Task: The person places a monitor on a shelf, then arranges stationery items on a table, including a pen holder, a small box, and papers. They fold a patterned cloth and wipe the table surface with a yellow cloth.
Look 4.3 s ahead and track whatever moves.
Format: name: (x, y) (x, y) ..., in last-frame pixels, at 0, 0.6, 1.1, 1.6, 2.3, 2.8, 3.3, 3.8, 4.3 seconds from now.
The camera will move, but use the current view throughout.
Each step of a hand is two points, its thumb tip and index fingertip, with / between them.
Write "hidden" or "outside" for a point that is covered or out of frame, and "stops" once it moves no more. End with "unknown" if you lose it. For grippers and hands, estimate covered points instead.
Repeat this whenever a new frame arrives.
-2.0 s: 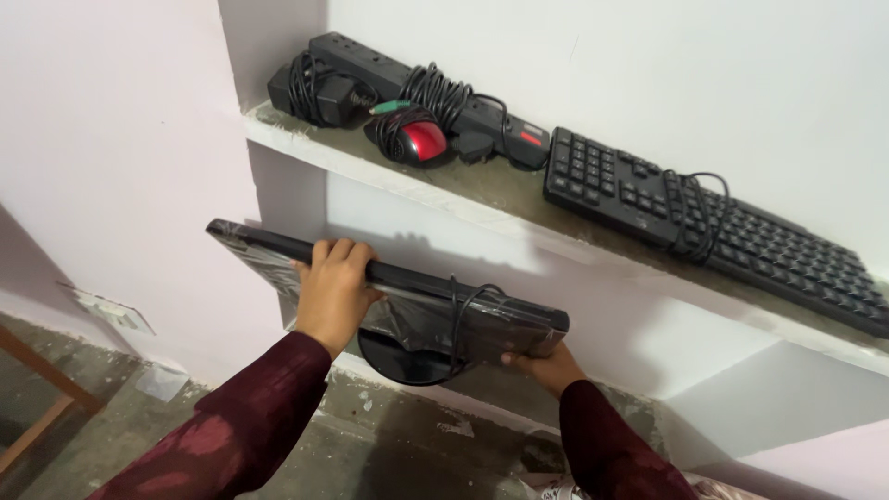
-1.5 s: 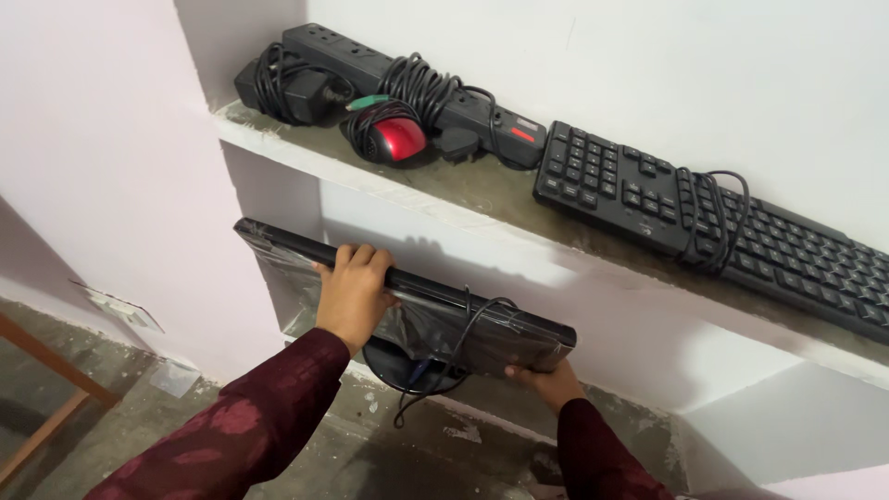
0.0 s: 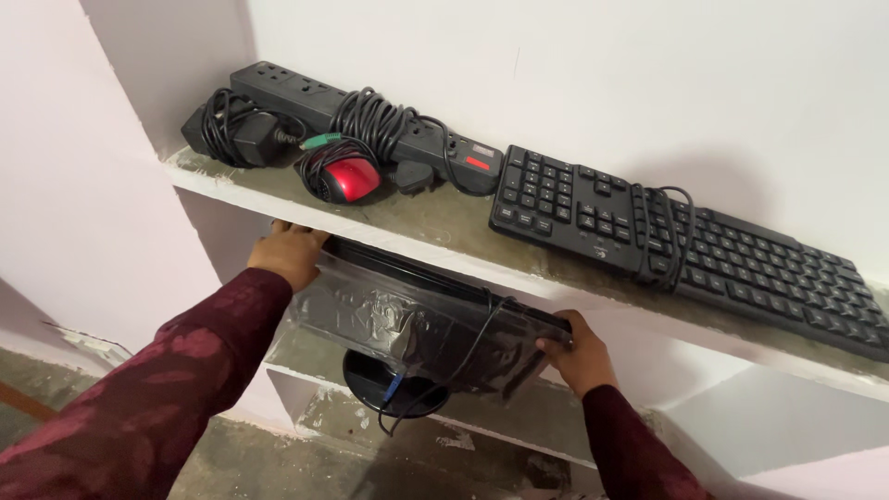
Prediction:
black plastic-wrapped monitor: (410, 326) (418, 321) (418, 322) (409, 331) (416, 316) (406, 308) (414, 327) (432, 328) (462, 270)
left hand: (313, 272)/(326, 231) (312, 243)/(323, 232) (308, 252)/(311, 230) (304, 226)/(300, 214) (304, 255)/(312, 209) (327, 298)/(354, 246) (357, 317)/(367, 268) (402, 361)/(406, 308) outside
right hand: (539, 343)/(555, 319) (545, 327)/(565, 306) (545, 325)/(567, 306) (534, 327)/(554, 331) (540, 319)/(565, 303) (517, 350)/(514, 293) (501, 387)/(503, 343) outside/(568, 457) outside

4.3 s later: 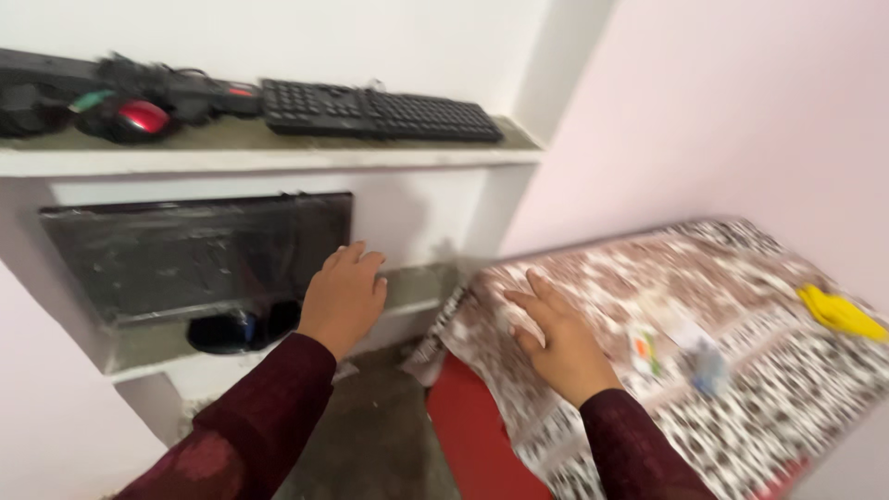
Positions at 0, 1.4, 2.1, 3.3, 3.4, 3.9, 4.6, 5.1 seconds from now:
clear pen holder with pens: (708, 369) (708, 369) (708, 369) (708, 369) (708, 369) (693, 331) (681, 348) (693, 350)
left hand: (382, 281)/(379, 261) (686, 400)/(687, 388) (733, 387)/(725, 378) (671, 344)/(651, 312) (670, 348)/(650, 316) (657, 356)/(641, 324) (667, 369)/(651, 336) (677, 369)/(658, 342)
right hand: (516, 331)/(506, 293) (814, 493)/(806, 471) (856, 445)/(835, 427) (712, 322)/(699, 319) (710, 321)/(698, 320) (694, 329)/(680, 320) (679, 365)/(651, 337) (682, 351)/(666, 342)

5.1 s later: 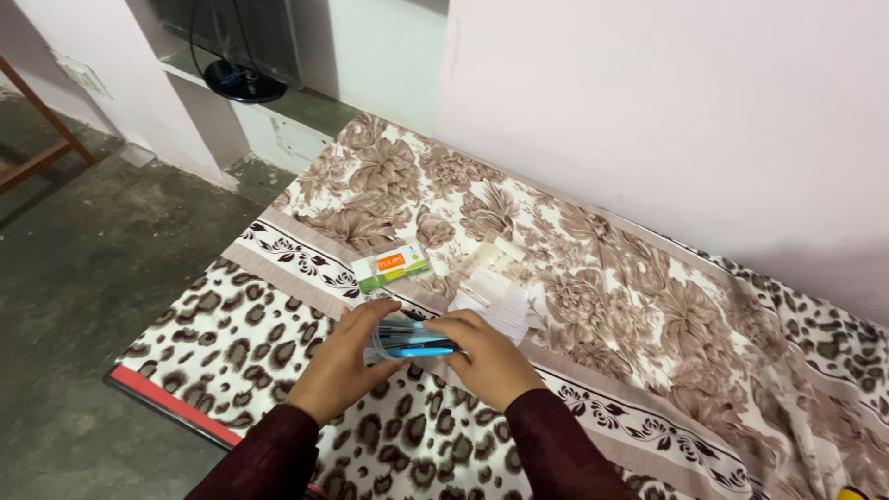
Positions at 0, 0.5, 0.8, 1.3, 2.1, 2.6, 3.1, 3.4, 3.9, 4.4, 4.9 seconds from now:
clear pen holder with pens: (406, 340) (388, 331) (389, 331) (389, 337) (397, 342) (331, 328) (336, 325) (325, 333) stops
black pen: hidden hidden hidden hidden hidden (421, 326) (415, 348) (420, 352) (386, 301) (294, 280) (306, 312)
left hand: (402, 366)/(397, 303) (398, 363)/(381, 300) (394, 364)/(376, 301) (394, 368)/(374, 302) (418, 378)/(385, 308) (360, 351)/(316, 286) (354, 363)/(304, 274) (354, 353)/(294, 241) (380, 301)/(381, 255) (278, 266)/(278, 236) (316, 303)/(318, 292)
right hand: (445, 360)/(425, 325) (420, 335)/(405, 287) (437, 337)/(432, 290) (451, 342)/(448, 310) (435, 343)/(429, 288) (452, 342)/(450, 326) (433, 369)/(445, 355) (439, 373)/(450, 367) (412, 316)/(417, 297) (416, 322)/(420, 313) (417, 318)/(422, 312)

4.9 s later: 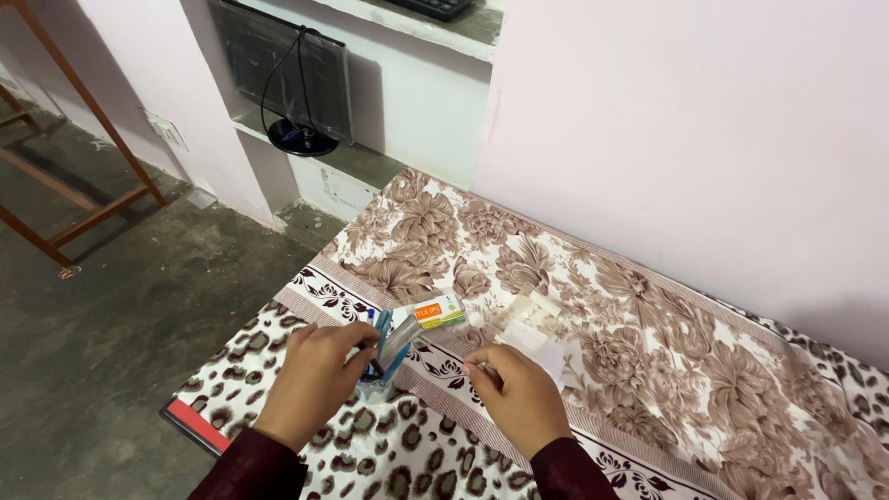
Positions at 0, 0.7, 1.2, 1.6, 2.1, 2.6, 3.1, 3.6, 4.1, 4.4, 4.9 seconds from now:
clear pen holder with pens: (379, 372) (379, 372) (379, 372) (382, 382) (387, 384) (376, 374) (328, 345) (341, 348) stops
small white, green and orange box: (432, 312) (432, 312) (432, 312) (432, 312) (432, 312) (432, 312) (432, 312) (432, 312) (444, 320) (420, 304) (413, 309)
small stack of white papers: (535, 354) (535, 354) (535, 354) (535, 354) (535, 354) (535, 354) (535, 354) (535, 354) (535, 354) (544, 355) (535, 374)
left hand: (373, 351)/(374, 341) (364, 350)/(358, 322) (364, 370)/(347, 326) (391, 404)/(372, 323) (394, 397)/(344, 307) (388, 394)/(351, 318) (341, 360)/(295, 305) (404, 368)/(379, 325) (442, 356)/(425, 295) (432, 334)/(395, 290) (439, 360)/(420, 321)
right hand: (467, 369)/(471, 363) (457, 357)/(441, 330) (422, 398)/(424, 365) (439, 412)/(429, 372) (444, 411)/(431, 371) (434, 403)/(423, 363) (436, 406)/(427, 364) (451, 406)/(441, 382) (535, 371)/(539, 346) (540, 372)/(541, 362) (483, 410)/(474, 401)

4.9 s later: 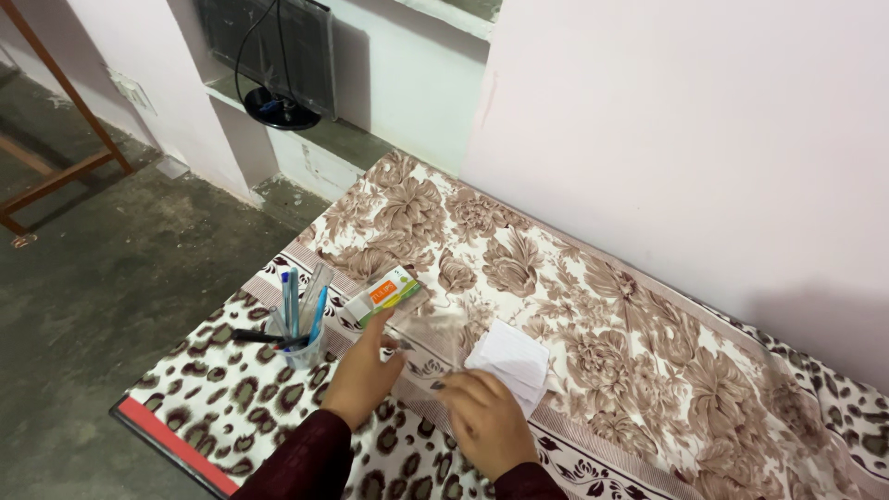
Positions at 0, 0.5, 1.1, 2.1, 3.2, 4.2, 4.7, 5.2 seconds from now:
white lined paper slip: (510, 361) (497, 360) (499, 366) (394, 386) (396, 390) (396, 390) (396, 390) hidden
white lined paper slip: hidden hidden hidden hidden hidden (497, 364) (504, 344) (421, 385)
white lined paper slip: hidden hidden hidden hidden hidden (500, 360) (510, 338) (436, 376)
left hand: (406, 352)/(389, 309) (360, 375)/(351, 313) (384, 360)/(379, 316) (384, 365)/(380, 351) (391, 377)/(400, 348) (383, 366)/(391, 338) (402, 369)/(406, 345) (414, 383)/(411, 365)
right hand: (449, 406)/(441, 396) (495, 376)/(505, 342) (521, 337)/(521, 330) (430, 378)/(428, 364) (501, 383)/(509, 353) (507, 369)/(516, 367) (528, 356)/(521, 364) (453, 371)/(448, 389)

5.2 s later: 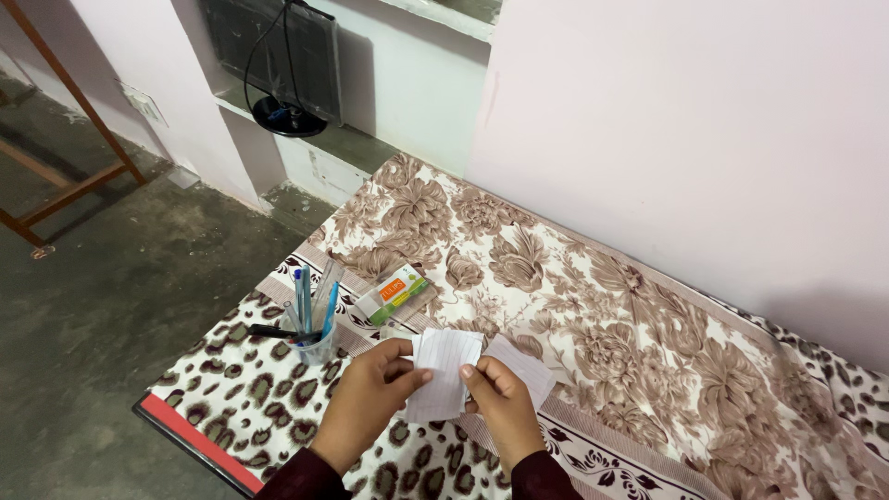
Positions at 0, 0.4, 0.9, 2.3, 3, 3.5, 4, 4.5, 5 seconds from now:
white lined paper slip: (433, 378) (417, 361) (407, 372) (393, 407) hidden hidden hidden hidden hidden
white lined paper slip: (447, 369) (451, 366) (470, 352) (406, 360) (404, 367) (413, 370) stops
left hand: (427, 376)/(423, 359) (426, 387)/(416, 352) (390, 371)/(375, 326) (392, 366)/(381, 335) (376, 366)/(377, 319) (386, 381)/(394, 366) (413, 380)/(408, 368) (426, 378)/(415, 360) (420, 363)/(425, 333)
right hand: (464, 363)/(459, 382) (477, 355)/(465, 362) (497, 350)/(482, 348) (465, 363)/(450, 363) (466, 366)/(450, 365) (471, 366)/(453, 363) (479, 367)/(462, 364) (520, 373)/(524, 356) (528, 377)/(526, 367)

